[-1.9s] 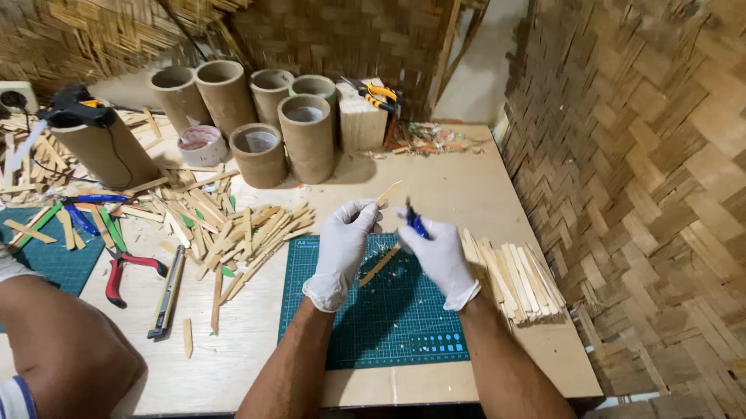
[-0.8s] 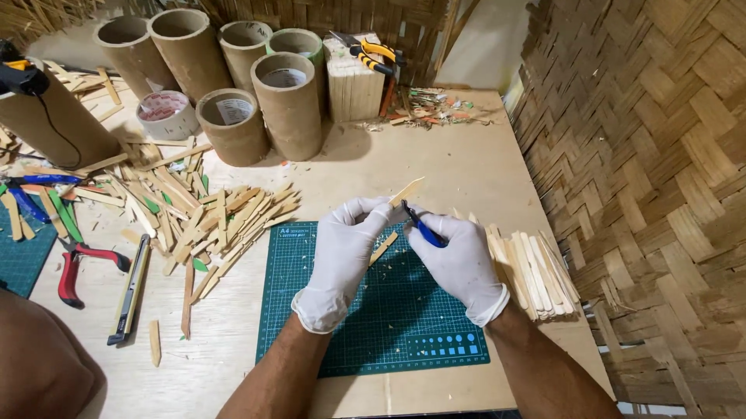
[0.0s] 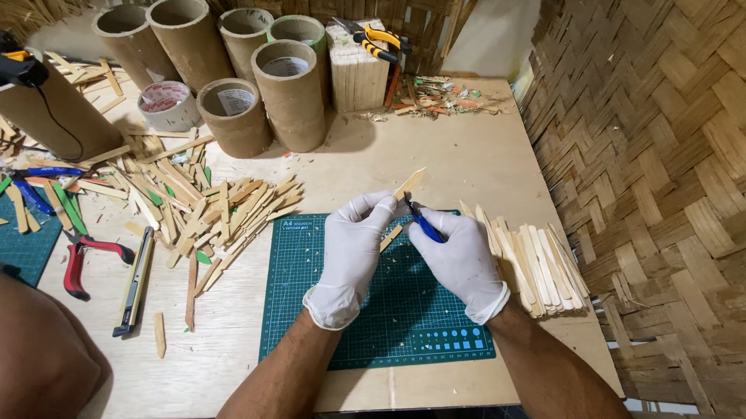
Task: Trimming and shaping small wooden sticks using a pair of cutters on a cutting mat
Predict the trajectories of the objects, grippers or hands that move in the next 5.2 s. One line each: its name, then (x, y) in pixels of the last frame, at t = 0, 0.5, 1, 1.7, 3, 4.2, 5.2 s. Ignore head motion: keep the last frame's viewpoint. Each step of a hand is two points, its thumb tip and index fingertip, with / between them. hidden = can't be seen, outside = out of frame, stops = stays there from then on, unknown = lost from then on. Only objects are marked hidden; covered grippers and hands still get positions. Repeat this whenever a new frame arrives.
blue-handled cutters: (423, 221) (422, 222) (423, 222) (422, 221) (423, 212) (501, 177) (512, 172)
pointed wooden stick: (407, 185) (406, 185) (406, 186) (406, 185) (391, 179) hidden hidden
short pointed wooden stick: (387, 240) (387, 240) (387, 240) (387, 240) (387, 240) (387, 240) (411, 231)
left hand: (401, 201)/(405, 193) (400, 200)/(404, 191) (399, 203)/(403, 191) (400, 204)/(405, 192) (382, 191)/(388, 186) (368, 239)/(366, 235) (242, 188)/(236, 186)
right hand: (410, 225)/(409, 214) (410, 225)/(407, 219) (409, 223)/(408, 217) (411, 223)/(412, 214) (400, 222)/(402, 216) (473, 189)/(478, 161) (487, 176)/(493, 150)

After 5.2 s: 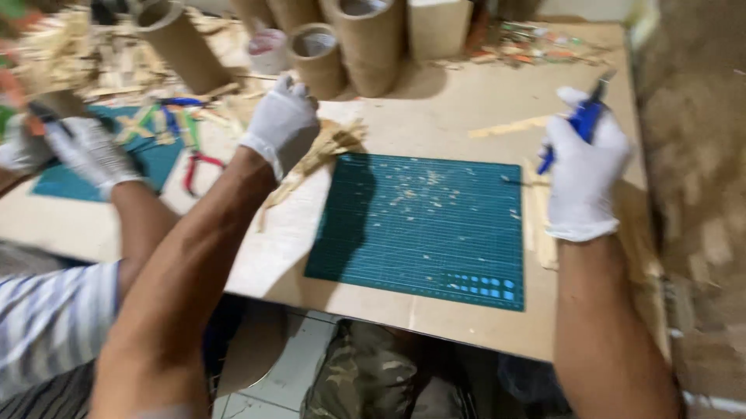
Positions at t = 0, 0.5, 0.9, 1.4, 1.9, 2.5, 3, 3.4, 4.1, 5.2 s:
blue-handled cutters: (582, 120) (525, 132) (579, 124) (541, 152) (543, 148) (491, 145) (488, 150) (477, 151) stops
short pointed wooden stick: (455, 173) (469, 168) (432, 131) (434, 132) (432, 140) (452, 161) (454, 164) (452, 157) (453, 154) (449, 171)
pale wooden craft stick: hidden hidden hidden hidden hidden (462, 168) (458, 162) (456, 157) (456, 154) (452, 173)
left hand: (312, 121)/(308, 119) (458, 174)/(466, 162) (421, 146)/(430, 149) (438, 154)/(443, 150) (437, 160)/(443, 151) (456, 180)/(460, 167) (451, 183)/(460, 172) (450, 183)/(459, 174) (450, 177)/(456, 168) (457, 183)/(463, 177)
right hand: (552, 124)/(563, 93) (496, 150)/(499, 121) (560, 123)/(552, 120) (535, 169)/(541, 156) (531, 163)/(540, 154) (467, 155)/(470, 143) (464, 160)/(464, 151) (451, 167)/(455, 150) (451, 163)/(455, 152) (450, 155)/(449, 150)

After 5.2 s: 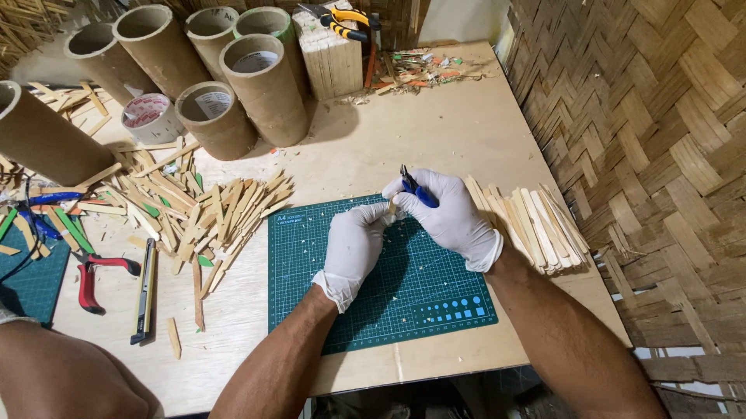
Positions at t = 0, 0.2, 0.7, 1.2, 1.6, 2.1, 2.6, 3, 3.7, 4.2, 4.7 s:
blue-handled cutters: (416, 189) (416, 189) (414, 187) (411, 193) (392, 206) (386, 209) (416, 187) (413, 191) (408, 196) (409, 196) (401, 205)
short pointed wooden stick: (389, 208) (391, 209) (391, 207) (362, 195) (337, 184) (339, 183) (384, 201) (385, 204) (375, 196) stops
pale wooden craft stick: (392, 208) (393, 209) (393, 207) (367, 197) (345, 187) (344, 186) (387, 199) (388, 202) (376, 194) stops
left hand: (398, 214)/(401, 207) (397, 215)/(403, 209) (398, 214)/(402, 205) (396, 201)/(396, 191) (337, 173)/(341, 169) (355, 181)/(356, 174) (394, 210)/(400, 209) (393, 210)/(402, 197) (396, 208)/(404, 202) (371, 194)/(383, 180) (378, 198)/(384, 181)
right hand: (388, 195)/(385, 190) (386, 195)/(385, 191) (387, 191)/(388, 188) (384, 190)/(387, 185) (378, 209)/(381, 192) (375, 212)/(379, 199) (381, 194)/(382, 185) (386, 194)/(386, 193) (391, 193)/(389, 189) (386, 191)/(397, 211) (390, 201)/(390, 197)

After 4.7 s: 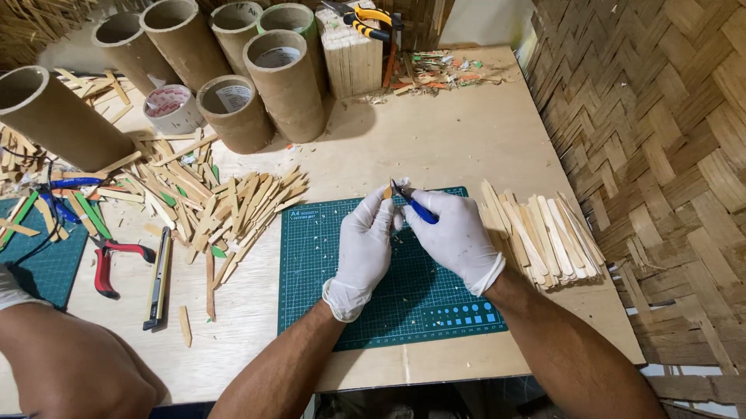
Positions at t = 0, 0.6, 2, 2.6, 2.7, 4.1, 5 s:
blue-handled cutters: (416, 207) (413, 209) (439, 178) (449, 174) (439, 182) (412, 208) (410, 212)
pale wooden craft stick: (388, 192) (389, 194) (397, 197) (402, 200) (401, 198) (386, 188) (387, 192)
left hand: (393, 200)/(400, 182) (395, 202)/(400, 185) (395, 206)/(408, 200) (400, 211)/(412, 201) (398, 209)/(411, 202) (383, 196)/(395, 204) (385, 199)/(398, 196)
right hand: (405, 203)/(406, 199) (406, 207)/(404, 206) (414, 183)/(415, 189) (425, 184)/(423, 183) (410, 193)/(412, 190) (401, 205)/(412, 224) (406, 206)/(411, 225)

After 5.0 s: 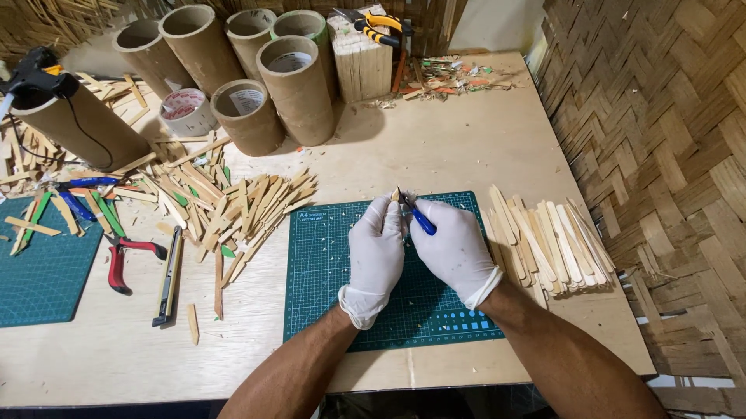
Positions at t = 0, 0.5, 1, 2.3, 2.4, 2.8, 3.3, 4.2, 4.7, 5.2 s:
blue-handled cutters: (417, 215) (411, 214) (432, 198) (457, 198) (467, 184) (451, 185) (455, 181) (448, 186) (481, 168) (477, 171)
short pointed wooden stick: (394, 198) (390, 199) (396, 197) (430, 238) (431, 227) (423, 212) (422, 217) (421, 211) (441, 212) (439, 209)
pale wooden craft stick: (395, 196) (392, 197) (398, 195) (430, 241) (431, 230) (423, 212) (422, 222) (421, 211) (443, 209) (441, 205)
left hand: (392, 203)/(406, 199) (393, 205)/(404, 198) (395, 195)/(405, 204) (437, 215)/(449, 213) (433, 223)/(435, 212) (431, 225)/(423, 209) (437, 224)/(436, 214) (414, 216)/(429, 222) (428, 223)/(441, 209) (432, 232)/(436, 219)
right hand: (414, 209)/(418, 229) (406, 209)/(417, 225) (410, 195)/(415, 213) (430, 208)/(428, 210) (436, 194)/(430, 190) (427, 195)/(429, 196) (429, 194)/(427, 190) (418, 201)/(423, 204) (454, 178)/(459, 192) (446, 180)/(453, 191)

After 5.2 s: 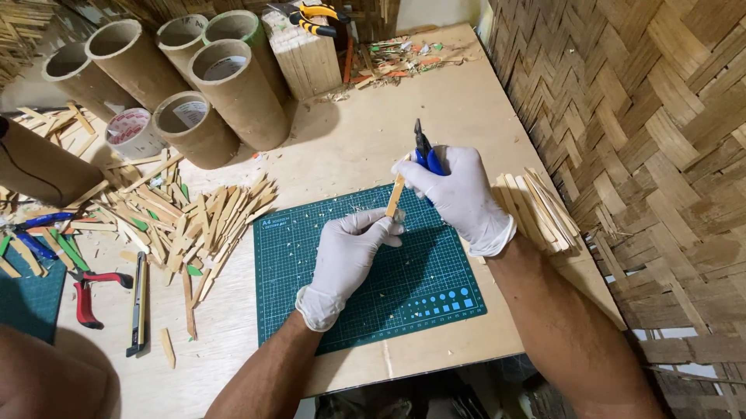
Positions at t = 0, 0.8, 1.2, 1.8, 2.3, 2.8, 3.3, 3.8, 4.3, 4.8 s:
blue-handled cutters: (424, 154) (443, 145) (424, 155) (416, 158) (382, 208) (384, 210) (385, 210) (385, 212) (381, 212) (377, 211)
short pointed wooden stick: (395, 197) (395, 187) (389, 187) (378, 177) (352, 164) (360, 168) stops
pale wooden craft stick: (396, 193) (398, 182) (391, 184) (380, 173) (353, 162) (360, 166) stops
left hand: (393, 221)/(397, 207) (389, 219)/(385, 195) (386, 207)/(389, 192) (368, 199)/(373, 200) (353, 191)/(355, 198) (358, 194)/(358, 198) (357, 200)/(360, 199) (358, 200)/(358, 200) (360, 201)/(360, 202) (353, 202)/(356, 201)
right hand: (395, 167)/(404, 178) (409, 150)/(421, 162) (395, 166)/(405, 178) (388, 165)/(390, 175) (372, 211)/(371, 205) (374, 211)/(376, 216) (374, 210)/(374, 207) (374, 213)/(374, 204) (373, 212)/(381, 228) (370, 210)/(385, 232)

